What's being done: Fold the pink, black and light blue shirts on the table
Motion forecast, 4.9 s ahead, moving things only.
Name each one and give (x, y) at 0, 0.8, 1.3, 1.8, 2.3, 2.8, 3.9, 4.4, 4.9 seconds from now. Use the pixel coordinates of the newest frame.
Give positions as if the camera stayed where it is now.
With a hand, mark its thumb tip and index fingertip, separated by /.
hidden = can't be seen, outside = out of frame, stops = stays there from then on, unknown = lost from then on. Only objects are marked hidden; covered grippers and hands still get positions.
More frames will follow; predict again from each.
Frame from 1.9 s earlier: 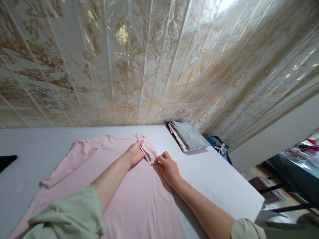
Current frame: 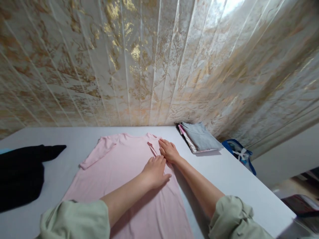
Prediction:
pink T-shirt: (131, 173) (131, 173) (131, 173) (131, 173) (131, 173) (131, 173) (131, 173) (131, 180) (125, 177)
left hand: (170, 173)/(167, 161) (101, 148)/(106, 142) (105, 148)/(107, 140) (109, 157)/(107, 148) (99, 216)/(101, 190) outside/(128, 215) (86, 164)/(78, 168) (89, 163)/(86, 165) (95, 163)/(96, 162)
right hand: (161, 148)/(158, 141) (150, 147)/(152, 140) (149, 144)/(151, 136) (153, 150)/(156, 140) (165, 202)/(162, 180) (161, 233)/(157, 201) unknown

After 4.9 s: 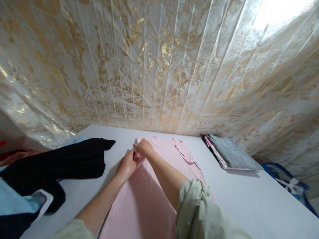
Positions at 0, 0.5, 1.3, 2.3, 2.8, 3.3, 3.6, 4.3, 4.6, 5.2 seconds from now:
pink T-shirt: (156, 175) (161, 177) (166, 175) (170, 176) (171, 176) (170, 177) (170, 177) (170, 177) (171, 175) (171, 178)
left hand: (136, 157)/(137, 157) (146, 162)/(151, 157) (156, 171)/(157, 173) (162, 188)/(162, 189) (162, 177)/(163, 174) (161, 183)/(159, 169) (162, 183)/(160, 170) (164, 184)/(162, 172) outside/(213, 235) (214, 231)/(219, 230)
right hand: (133, 146)/(139, 143) (152, 143)/(152, 144) (160, 143)/(159, 145) (162, 146)/(163, 141) (161, 141)/(159, 137) (151, 143)/(152, 137) (151, 141)/(154, 135) (190, 155)/(189, 150) (200, 156)/(199, 156) (190, 151)/(191, 149)

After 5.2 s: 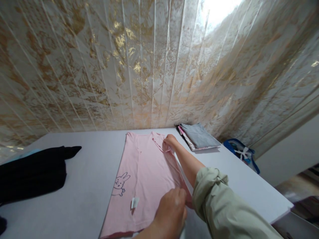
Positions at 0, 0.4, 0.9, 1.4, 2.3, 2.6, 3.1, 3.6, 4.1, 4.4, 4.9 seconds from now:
pink T-shirt: (148, 171) (145, 172) (139, 172) stops
left hand: (180, 206)/(184, 203) (164, 213)/(173, 191) (152, 222)/(154, 216) unknown
right hand: (165, 142)/(166, 141) (157, 138)/(158, 137) (145, 143)/(145, 141) (147, 145)/(144, 146) (153, 149)/(151, 145) (148, 154)/(147, 147) (155, 142)/(153, 141) (151, 134)/(150, 133) (153, 131)/(150, 129) (149, 134)/(149, 134) (153, 131)/(151, 131)

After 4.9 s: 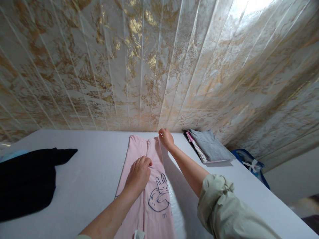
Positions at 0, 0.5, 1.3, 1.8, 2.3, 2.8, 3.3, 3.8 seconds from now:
left hand: (145, 169)/(151, 167) (145, 169)/(151, 167) (142, 161)/(147, 159) (140, 161)/(144, 158) (137, 194)/(142, 179) (140, 232)/(137, 238) (143, 229)/(138, 237) (139, 232)/outside
right hand: (160, 135)/(158, 135) (162, 134)/(160, 135) (152, 144)/(149, 140) (147, 183)/(147, 166) (149, 180)/(147, 166) (154, 224)/(146, 223) stops

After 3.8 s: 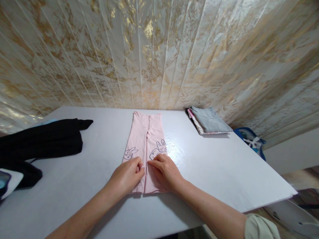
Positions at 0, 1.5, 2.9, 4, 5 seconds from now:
left hand: (141, 169)/(140, 172) (144, 165)/(151, 166) (147, 180)/(146, 186) (147, 177)/(142, 182) (145, 191)/(144, 194)
right hand: (153, 166)/(147, 165) (153, 163)/(146, 156) (155, 185)/(155, 184) (164, 172)/(162, 176) (150, 189)/(150, 190)

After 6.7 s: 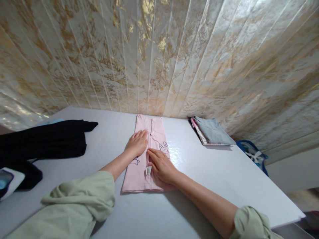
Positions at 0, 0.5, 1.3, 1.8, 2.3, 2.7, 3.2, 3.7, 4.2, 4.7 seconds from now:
pink T-shirt: (149, 147) (149, 147) (151, 146) (151, 145) (151, 148) (150, 148) (150, 148) (150, 148) (150, 160) (150, 188)
left hand: (147, 140)/(148, 132) (148, 170)/(153, 161) (150, 171)/(151, 167) (144, 168)/(151, 167) (134, 194)/(137, 187) (124, 191)/(133, 190) (131, 187)/(139, 183) (142, 183)/(153, 177) (148, 200)/(153, 203) (150, 187)/(147, 191)
right hand: (150, 162)/(146, 150) (156, 160)/(149, 156) (159, 162)/(152, 161) (156, 162)/(151, 164) (175, 192)/(168, 183) (175, 185)/(170, 185) (173, 179)/(168, 180) (175, 177)/(168, 177) (166, 197)/(156, 199) (165, 191)/(174, 187)

